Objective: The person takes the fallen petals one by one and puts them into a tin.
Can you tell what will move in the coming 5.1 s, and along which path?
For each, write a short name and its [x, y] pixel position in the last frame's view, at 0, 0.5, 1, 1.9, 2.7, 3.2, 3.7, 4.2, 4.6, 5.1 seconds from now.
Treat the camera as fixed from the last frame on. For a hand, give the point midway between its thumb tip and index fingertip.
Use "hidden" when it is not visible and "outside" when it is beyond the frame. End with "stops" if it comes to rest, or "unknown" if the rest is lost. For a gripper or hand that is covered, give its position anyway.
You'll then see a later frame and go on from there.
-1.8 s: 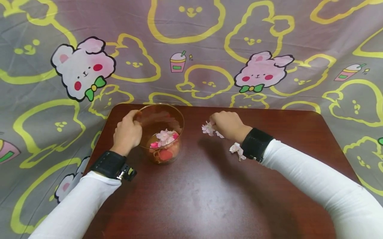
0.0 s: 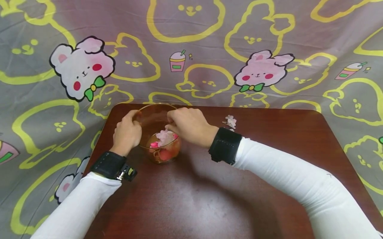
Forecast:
pale pink petal cluster: [223, 134] [223, 134] [223, 134] [223, 134] [221, 133] [222, 132] [218, 130] [209, 127] [202, 124] [192, 120]
right hand: [163, 127] [175, 116] [202, 113] [216, 124] [215, 132] [217, 130] [209, 126] [203, 126] unknown

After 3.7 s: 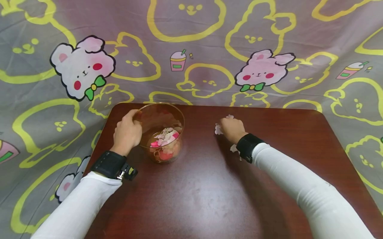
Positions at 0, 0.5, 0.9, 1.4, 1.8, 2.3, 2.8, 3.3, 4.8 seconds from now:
pale pink petal cluster: [218, 129] [209, 126] [202, 124] [192, 119] [186, 117] [171, 124] [165, 135] [165, 136] hidden

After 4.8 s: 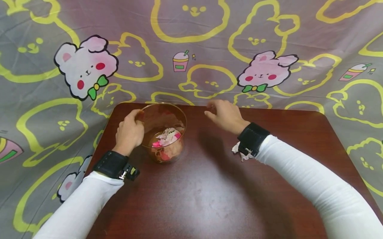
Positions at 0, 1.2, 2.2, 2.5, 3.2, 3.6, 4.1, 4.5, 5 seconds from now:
pale pink blossom with stem: hidden [232, 121] [231, 128] [231, 128] [223, 126] [214, 123] [204, 118] [197, 115] [184, 118]
right hand: [198, 111] [223, 118] [223, 129] [224, 130] [215, 124] [207, 121] [198, 117] [190, 116] [178, 119]

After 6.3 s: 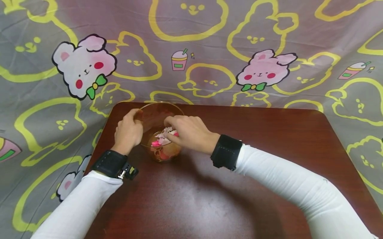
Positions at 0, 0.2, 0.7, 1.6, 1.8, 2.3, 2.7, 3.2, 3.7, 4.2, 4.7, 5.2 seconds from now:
pale pink petal cluster: [244, 153] [244, 153] [244, 153] [244, 153] [244, 153] [244, 153] [244, 153] [244, 153] [242, 152] [241, 153] [239, 150] [234, 149]
whitish petal: [236, 147] [236, 147] [236, 147] [236, 147] [236, 147] [236, 147] [236, 147] [236, 147] [237, 149] [237, 149] [233, 143] [229, 143]
right hand: [159, 130] [161, 129] [174, 118] [198, 123] [203, 124] [213, 127] [221, 132] [228, 139] [228, 146] [228, 148] [225, 142] [222, 142]

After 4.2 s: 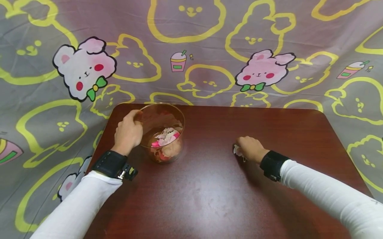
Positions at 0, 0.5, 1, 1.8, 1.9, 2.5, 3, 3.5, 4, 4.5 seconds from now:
pale pink petal cluster: [240, 153] [238, 150] [233, 149] [230, 149] [229, 149] [230, 148] [226, 142] [218, 136] [207, 128] [191, 117]
whitish petal: [236, 149] [232, 143] [228, 143] stops
right hand: [228, 148] [224, 142] [221, 142] [219, 142] [219, 142] [219, 141] [216, 136] [209, 131] [199, 124] [184, 115]

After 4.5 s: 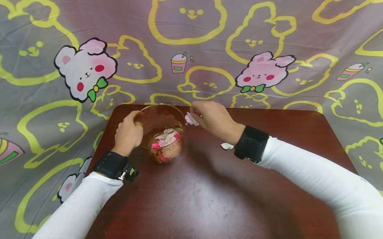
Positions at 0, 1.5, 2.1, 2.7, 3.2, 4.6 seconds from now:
whitish petal: [227, 146] [227, 146] [225, 146] [221, 143] [206, 125] hidden
right hand: [185, 116] [211, 126] [218, 144] [213, 139] [200, 125] unknown

